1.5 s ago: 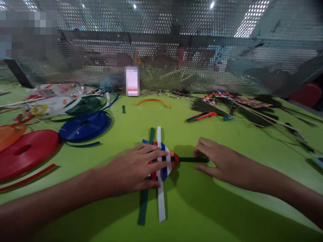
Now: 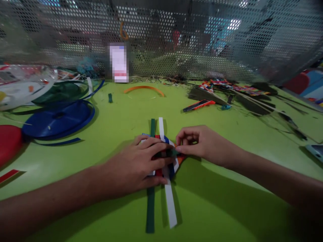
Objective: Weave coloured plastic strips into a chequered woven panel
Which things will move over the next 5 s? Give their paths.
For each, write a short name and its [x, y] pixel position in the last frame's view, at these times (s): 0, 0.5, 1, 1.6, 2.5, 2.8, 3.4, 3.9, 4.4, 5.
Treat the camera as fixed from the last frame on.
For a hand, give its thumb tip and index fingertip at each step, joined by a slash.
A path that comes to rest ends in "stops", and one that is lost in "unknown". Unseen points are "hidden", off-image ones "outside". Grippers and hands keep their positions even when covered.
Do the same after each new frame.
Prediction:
left hand: [169, 183]/[177, 160] [169, 182]/[176, 162] [170, 183]/[177, 162] [170, 183]/[176, 163] [169, 182]/[175, 162] [169, 182]/[175, 163] [170, 181]/[176, 164] [169, 181]/[174, 166] [170, 181]/[177, 162] [168, 180]/[174, 164]
right hand: [176, 149]/[179, 148] [172, 149]/[169, 147] [174, 154]/[168, 145] [170, 147]/[166, 143] [174, 149]/[170, 149] [174, 154]/[173, 157] [177, 151]/[172, 157] [176, 157]/[171, 165] [174, 155]/[171, 158] [174, 152]/[170, 158]

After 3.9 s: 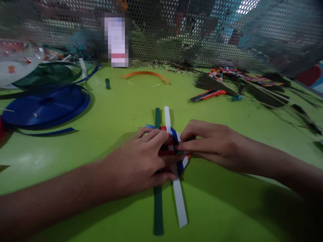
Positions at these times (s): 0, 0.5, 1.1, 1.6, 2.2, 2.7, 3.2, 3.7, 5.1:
left hand: [176, 177]/[181, 159] [177, 176]/[184, 156] [175, 175]/[181, 158] [175, 173]/[179, 162] [177, 174]/[176, 165] [175, 174]/[177, 165] [177, 174]/[174, 169] [173, 172]/[171, 167] [169, 171]/[169, 160]
right hand: [186, 150]/[179, 159] [183, 148]/[179, 151] [183, 145]/[178, 151] [183, 145]/[179, 154] [185, 153]/[181, 155] [184, 148]/[181, 156] [184, 155]/[183, 154] [184, 155]/[182, 155] [179, 160]/[190, 162]

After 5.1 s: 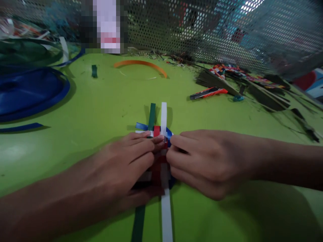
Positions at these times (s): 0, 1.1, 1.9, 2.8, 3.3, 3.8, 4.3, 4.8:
left hand: [159, 182]/[160, 169] [162, 189]/[162, 168] [156, 154]/[169, 160] [155, 153]/[172, 149] [154, 157]/[173, 142] [160, 164]/[171, 148] [159, 164]/[168, 151] [160, 165]/[169, 153]
right hand: [173, 171]/[185, 172] [176, 153]/[168, 148] [168, 155]/[165, 155] [174, 150]/[166, 151] [178, 145]/[168, 146] [176, 154]/[169, 145] [175, 157]/[169, 159] [178, 157]/[171, 162]

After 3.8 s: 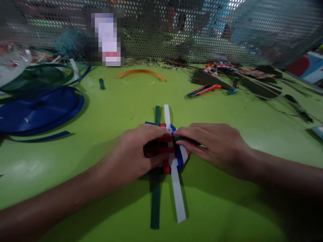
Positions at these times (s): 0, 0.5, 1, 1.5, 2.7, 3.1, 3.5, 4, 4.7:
right hand: [180, 143]/[174, 138] [179, 145]/[175, 149] [182, 146]/[177, 152] [185, 147]/[178, 146] [181, 143]/[176, 148] [182, 144]/[177, 144] [182, 146]/[178, 150] [180, 141]/[175, 145] [183, 147]/[181, 152]

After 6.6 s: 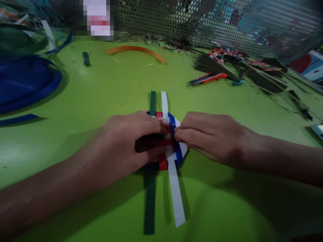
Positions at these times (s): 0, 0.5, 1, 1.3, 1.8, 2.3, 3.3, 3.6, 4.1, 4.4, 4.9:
left hand: [169, 145]/[173, 135] [166, 148]/[172, 138] [162, 147]/[172, 135] [160, 147]/[172, 132] [162, 146]/[171, 134] [158, 146]/[171, 131] [160, 145]/[170, 137] [159, 145]/[176, 138] [161, 152]/[179, 147] [157, 160]/[181, 154] [160, 166]/[180, 153]
right hand: [180, 141]/[180, 146] [181, 145]/[172, 135] [181, 138]/[177, 145] [185, 139]/[178, 142] [180, 137]/[172, 142] [192, 136]/[184, 140] [207, 131]/[180, 139] [204, 130]/[181, 139] [198, 137]/[174, 138] [197, 135]/[172, 136] [188, 167]/[168, 135]

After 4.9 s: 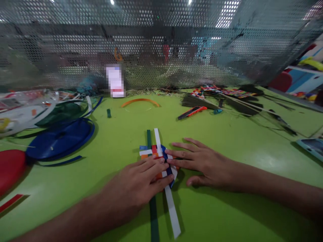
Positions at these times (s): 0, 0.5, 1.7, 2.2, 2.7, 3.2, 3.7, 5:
multicoloured woven strip panel: [158, 167] [157, 169] [156, 170] [157, 168] [149, 152] [166, 113] [151, 164] [154, 164]
left hand: [160, 188]/[175, 176] [142, 169]/[159, 168] [145, 174]/[152, 167] [135, 157]/[146, 153] [114, 133]/[123, 138] [114, 131]/[123, 121] [126, 143]/[129, 143] [144, 164]/[149, 155]
right hand: [185, 190]/[167, 162] [184, 185]/[165, 164] [185, 176]/[168, 157] [182, 166]/[170, 161] [168, 162]/[151, 157] [188, 127]/[188, 120] [176, 152]/[180, 159] [164, 161]/[166, 150]

